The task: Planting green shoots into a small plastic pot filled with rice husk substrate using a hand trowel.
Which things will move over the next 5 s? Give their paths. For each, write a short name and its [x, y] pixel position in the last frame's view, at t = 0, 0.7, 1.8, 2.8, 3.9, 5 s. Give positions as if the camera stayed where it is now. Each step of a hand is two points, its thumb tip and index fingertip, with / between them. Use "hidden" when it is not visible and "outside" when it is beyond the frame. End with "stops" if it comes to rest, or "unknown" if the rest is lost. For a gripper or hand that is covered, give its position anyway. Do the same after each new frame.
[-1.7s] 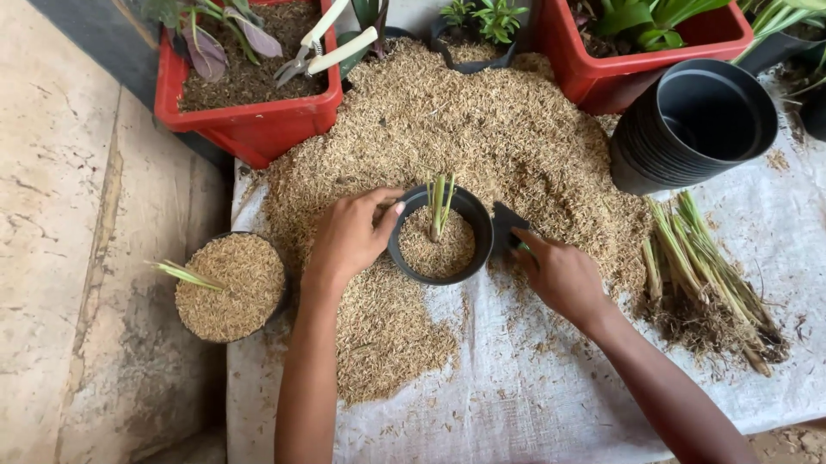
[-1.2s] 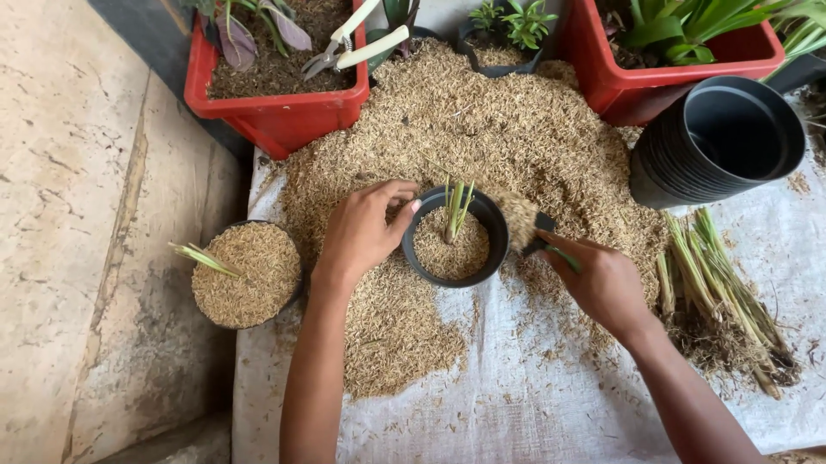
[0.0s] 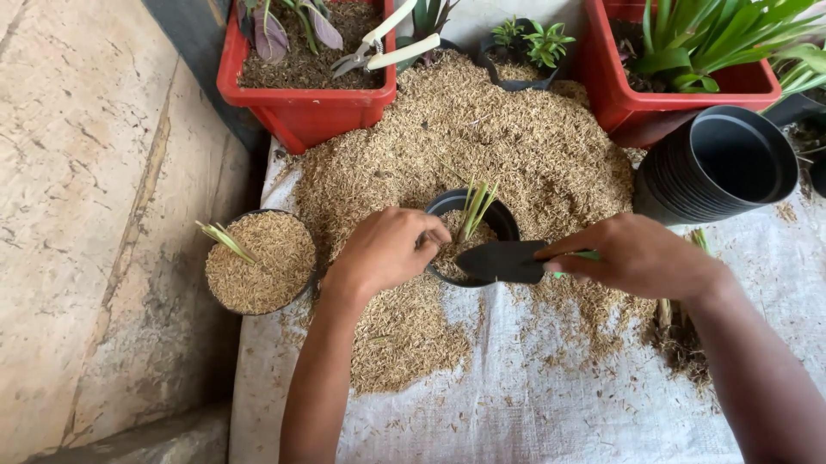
black hand trowel with green handle: [519, 262] [575, 269] [573, 223] [585, 238] [551, 222] [577, 176]
left hand: [425, 245]/[445, 234] [459, 270]/[444, 266] [436, 240]/[439, 233] [510, 290]/[430, 198] [463, 301]/[463, 191] [487, 268]/[464, 225]
right hand: [564, 269]/[543, 258] [607, 293]/[599, 272] [586, 240]/[585, 221] [607, 268]/[609, 252] [566, 241]/[565, 222] [592, 225]/[621, 171]

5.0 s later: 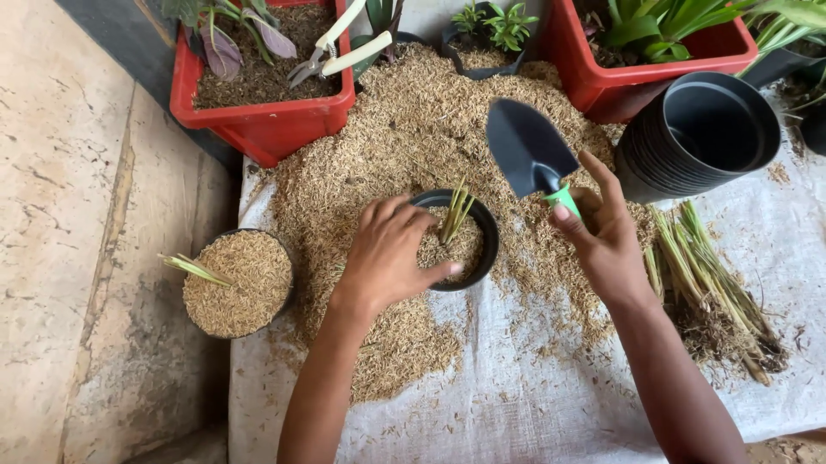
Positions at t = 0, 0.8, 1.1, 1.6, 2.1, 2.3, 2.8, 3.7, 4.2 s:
black hand trowel with green handle: [538, 164] [534, 208] [508, 214] [506, 233] [490, 247] [487, 240] [505, 221] [504, 218] [501, 237]
trimmed green shoots: [457, 213] [428, 208] [430, 209] [430, 208] [431, 208] [435, 207] [439, 205] stops
left hand: [457, 267]/[432, 224] [436, 218]/[424, 221] [436, 216]/[419, 231] [436, 219]/[419, 231] [438, 219]/[419, 229] [441, 219]/[425, 227] stops
right hand: [558, 213]/[583, 154] [524, 209]/[543, 194] [499, 214]/[547, 180] [505, 225]/[542, 212] [501, 247]/[502, 250] [508, 233]/[514, 237] [523, 219]/[540, 205] [526, 215]/[529, 205] [521, 231]/[525, 210]

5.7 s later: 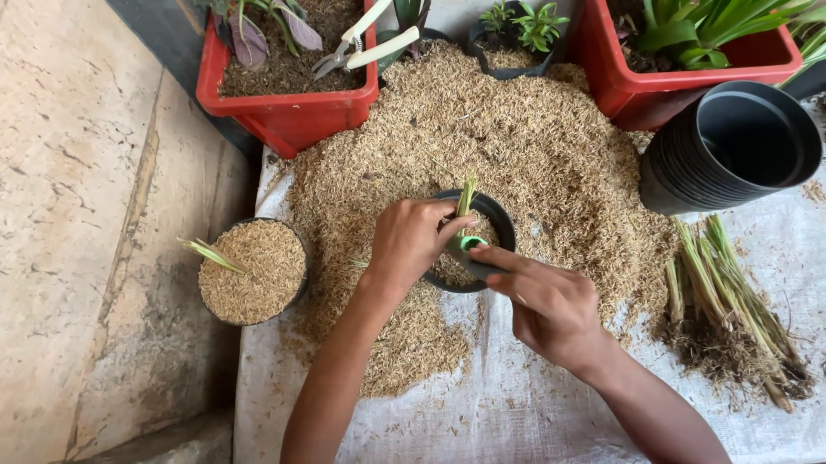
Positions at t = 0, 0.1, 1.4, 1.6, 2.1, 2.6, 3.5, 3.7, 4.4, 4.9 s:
black hand trowel with green handle: [481, 258] [482, 256] [500, 258] [478, 257] [520, 250] [533, 241] [499, 249] [500, 252] [530, 231] [533, 215]
right hand: [517, 273]/[496, 279] [519, 268]/[495, 272] [527, 253]/[520, 234] [514, 261]/[498, 247] [546, 250]/[536, 227] [561, 235]/[560, 217] [533, 250]/[525, 243] [533, 253]/[521, 237] [560, 222]/[558, 208] [563, 212]/[564, 199]

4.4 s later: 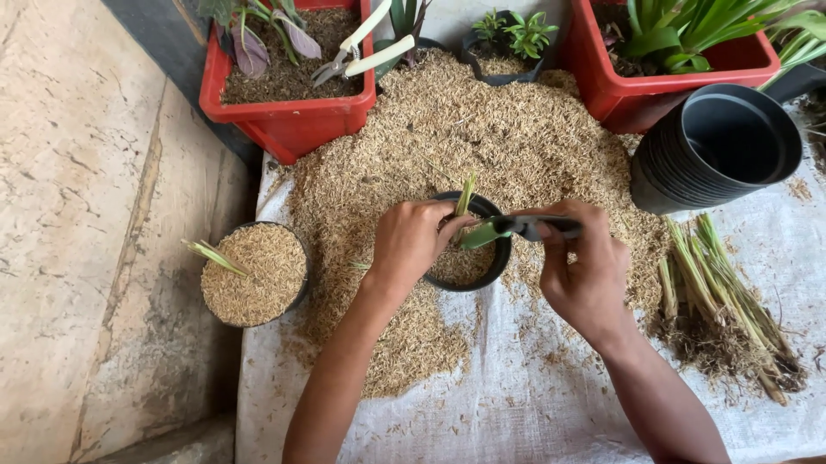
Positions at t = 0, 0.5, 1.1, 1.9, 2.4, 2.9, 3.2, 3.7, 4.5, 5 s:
left hand: [464, 218]/[456, 218] [463, 219]/[456, 220] [464, 222]/[455, 222] [465, 221]/[455, 218] [472, 229]/[451, 195] [456, 304]/[441, 187] [482, 298]/[441, 187] [459, 303]/[446, 192] stops
right hand: [553, 218]/[550, 204] [555, 209]/[556, 196] [555, 226]/[550, 208] [550, 226]/[549, 214] [556, 221]/[554, 205] [556, 217]/[557, 202] [560, 211]/[568, 195] [558, 209]/[560, 200] [545, 214]/[543, 202] [543, 203]/[544, 195]

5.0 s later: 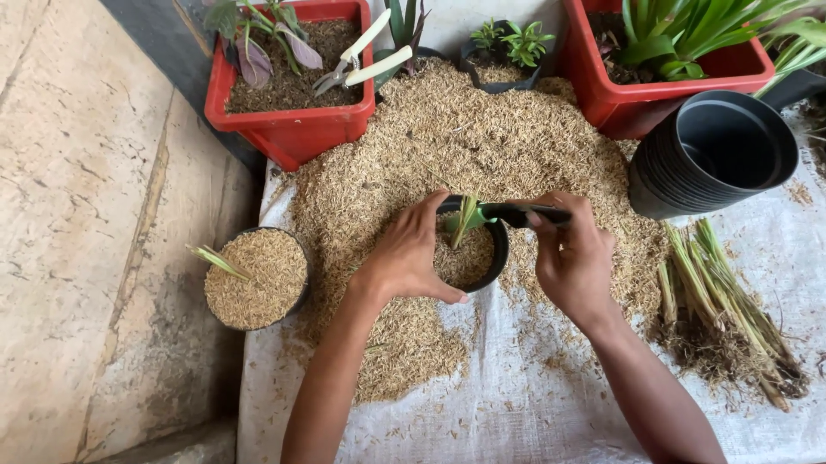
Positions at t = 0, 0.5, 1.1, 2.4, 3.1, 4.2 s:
black hand trowel with green handle: [514, 214] [521, 218] [529, 225] [529, 212] [518, 224] [486, 247]
left hand: [459, 305]/[440, 194] [463, 302]/[441, 193] [462, 303]/[441, 196] [467, 306]/[437, 217] [451, 305]/[434, 246] [423, 300]/[421, 267]
right hand: [539, 205]/[540, 197] [547, 219]/[540, 212] [560, 220]/[554, 209] [554, 205]/[557, 197] [539, 217]/[530, 206] [473, 247]/[478, 231]

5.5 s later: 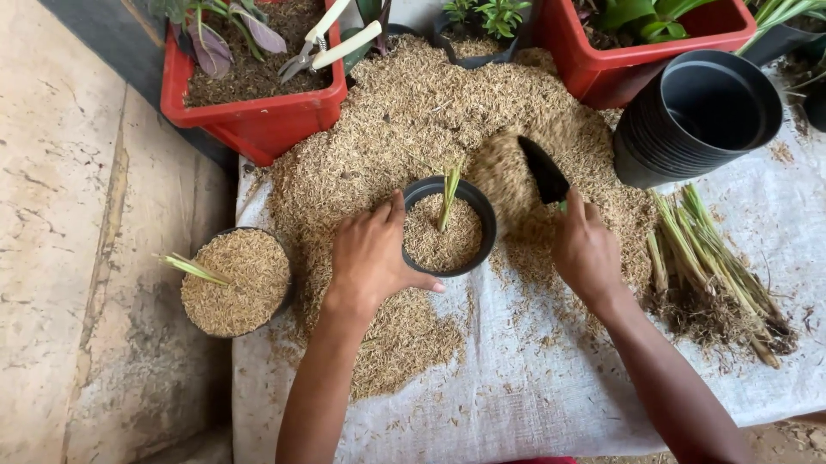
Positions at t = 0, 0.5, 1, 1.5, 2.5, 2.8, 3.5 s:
black hand trowel with green handle: [549, 180] [568, 182] [587, 275] [544, 226] [483, 246] [503, 252] [518, 227]
left hand: [435, 284]/[394, 197] [443, 281]/[394, 196] [433, 286]/[397, 179] [437, 288]/[398, 177] [431, 315]/[404, 209] [428, 315]/[408, 223] [453, 304]/[430, 247]
right hand: [560, 208]/[566, 180] [589, 212]/[591, 189] [615, 294]/[624, 282] [556, 234]/[565, 229] [516, 248]/[520, 250] [542, 237]/[547, 242] [554, 225]/[561, 214]

